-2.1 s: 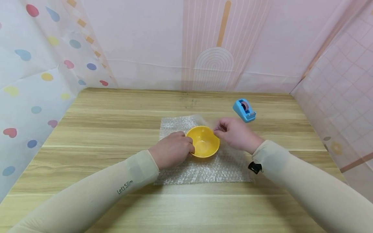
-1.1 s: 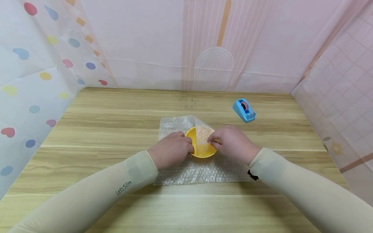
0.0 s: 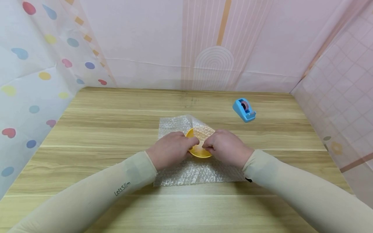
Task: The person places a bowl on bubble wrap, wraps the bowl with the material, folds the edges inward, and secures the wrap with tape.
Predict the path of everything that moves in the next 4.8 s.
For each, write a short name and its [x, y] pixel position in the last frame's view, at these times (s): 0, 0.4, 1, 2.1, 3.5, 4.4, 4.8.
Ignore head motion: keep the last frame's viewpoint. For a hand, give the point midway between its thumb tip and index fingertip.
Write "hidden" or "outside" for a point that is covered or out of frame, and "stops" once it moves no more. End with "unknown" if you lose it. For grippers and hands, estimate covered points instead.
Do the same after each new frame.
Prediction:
left hand: [184, 150] [185, 152] [186, 154] [189, 154] [157, 124] stops
right hand: [198, 148] [196, 150] [199, 129] [200, 133] stops

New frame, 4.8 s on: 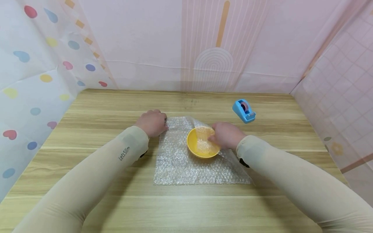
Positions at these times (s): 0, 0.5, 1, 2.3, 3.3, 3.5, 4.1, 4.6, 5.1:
left hand: [158, 126] [158, 125] [159, 126] [162, 116] [169, 122] [172, 122] [179, 126] [185, 131] [190, 140]

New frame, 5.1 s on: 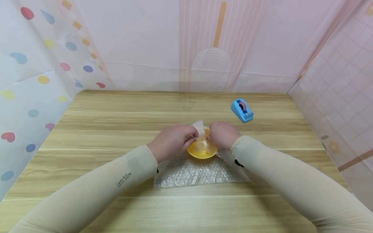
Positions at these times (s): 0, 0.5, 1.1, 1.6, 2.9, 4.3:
yellow bowl: [202, 143] [202, 143] [202, 143] [202, 144] [201, 142] [200, 131]
clear bubble wrap sheet: [199, 161] [199, 161] [200, 161] [200, 161] [200, 161] [200, 149]
left hand: [188, 140] [191, 147] [192, 150] [188, 154] [188, 157] [186, 145]
right hand: [201, 137] [201, 138] [201, 138] [201, 139] [199, 135] [212, 141]

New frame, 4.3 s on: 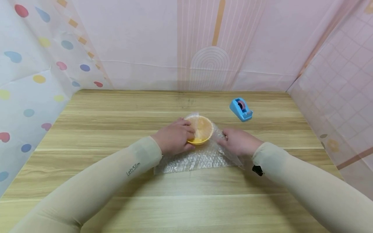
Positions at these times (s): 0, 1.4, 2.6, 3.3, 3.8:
right hand: [211, 140] [219, 146] [212, 136] [209, 134] [205, 131]

